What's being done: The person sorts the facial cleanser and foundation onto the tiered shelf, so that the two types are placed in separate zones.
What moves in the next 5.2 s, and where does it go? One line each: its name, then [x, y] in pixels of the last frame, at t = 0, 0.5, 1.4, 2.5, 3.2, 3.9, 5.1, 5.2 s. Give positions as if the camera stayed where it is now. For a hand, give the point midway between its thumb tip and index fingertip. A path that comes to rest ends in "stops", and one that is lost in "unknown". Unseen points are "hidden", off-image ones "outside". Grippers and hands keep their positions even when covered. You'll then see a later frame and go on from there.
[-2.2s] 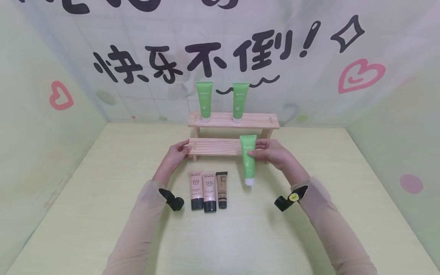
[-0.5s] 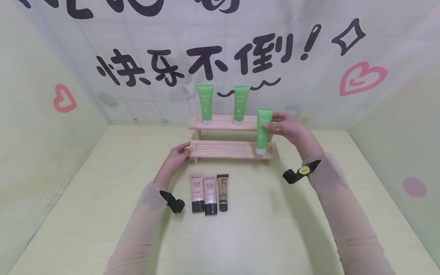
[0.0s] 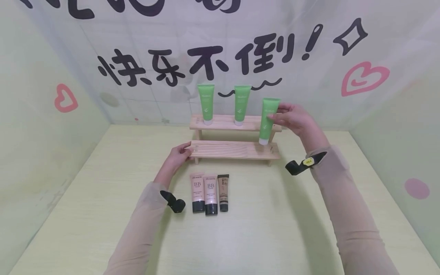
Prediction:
green facial cleanser tube: [267, 121] [269, 112] [270, 107] stops
right hand: [270, 111] [270, 103] [273, 98] [273, 97] [274, 98] [277, 103] [265, 129] [264, 130]

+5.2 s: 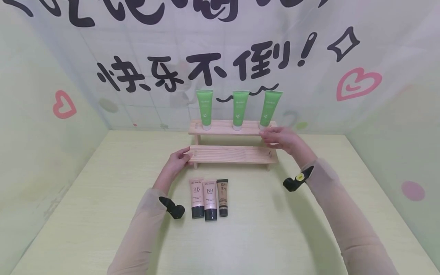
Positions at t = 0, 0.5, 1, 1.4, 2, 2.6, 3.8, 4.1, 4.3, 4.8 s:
slim brown foundation tube: [223, 197] [223, 197] [223, 197] [223, 197] [223, 197] [222, 197] [221, 193] [222, 187] [222, 183] [218, 173]
right hand: [262, 134] [254, 143] [243, 158] [234, 171] [229, 178] [222, 187] [218, 187] [220, 182] [221, 179] [216, 169]

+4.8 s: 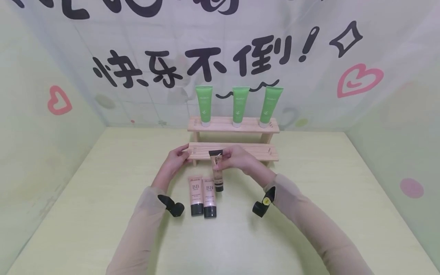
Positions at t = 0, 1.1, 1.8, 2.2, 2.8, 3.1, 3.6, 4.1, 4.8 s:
slim brown foundation tube: [217, 170] [211, 149] [205, 141] stops
right hand: [215, 167] [209, 144] [203, 136] [201, 133] [202, 135] [203, 137] [207, 138] [210, 145] [210, 165]

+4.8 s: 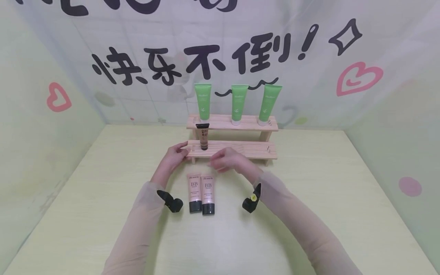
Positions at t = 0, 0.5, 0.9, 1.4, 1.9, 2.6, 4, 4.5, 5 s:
pink BB cream tube: [208, 195] [208, 195] [208, 194] [208, 194] [209, 191] [215, 181] [229, 160] [234, 152] [237, 141]
right hand: [209, 163] [212, 174] [210, 181] [208, 186] [207, 183] [214, 175] [227, 155] [232, 147] [237, 136]

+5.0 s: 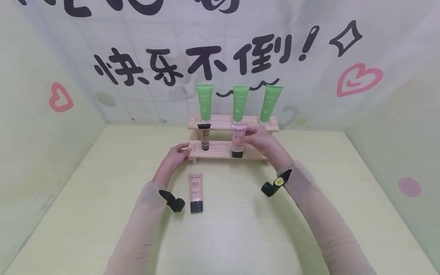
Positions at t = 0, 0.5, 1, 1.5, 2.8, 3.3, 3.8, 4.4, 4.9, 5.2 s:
right hand: [238, 136] [239, 133] [239, 134] [240, 136] [244, 150] [233, 160] [226, 165] [208, 177] [199, 184] [198, 190]

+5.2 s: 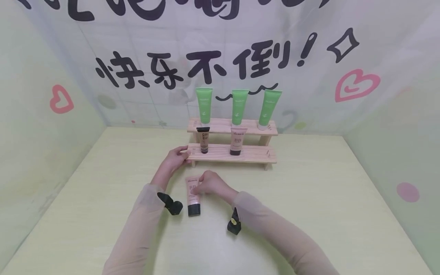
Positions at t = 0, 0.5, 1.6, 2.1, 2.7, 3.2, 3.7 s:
pink BB cream tube: [193, 196] [194, 194] [207, 192] [220, 182] [239, 174] [260, 156] [265, 142]
right hand: [196, 192] [195, 194] [205, 191] [219, 181] [239, 173] [260, 155] [267, 142]

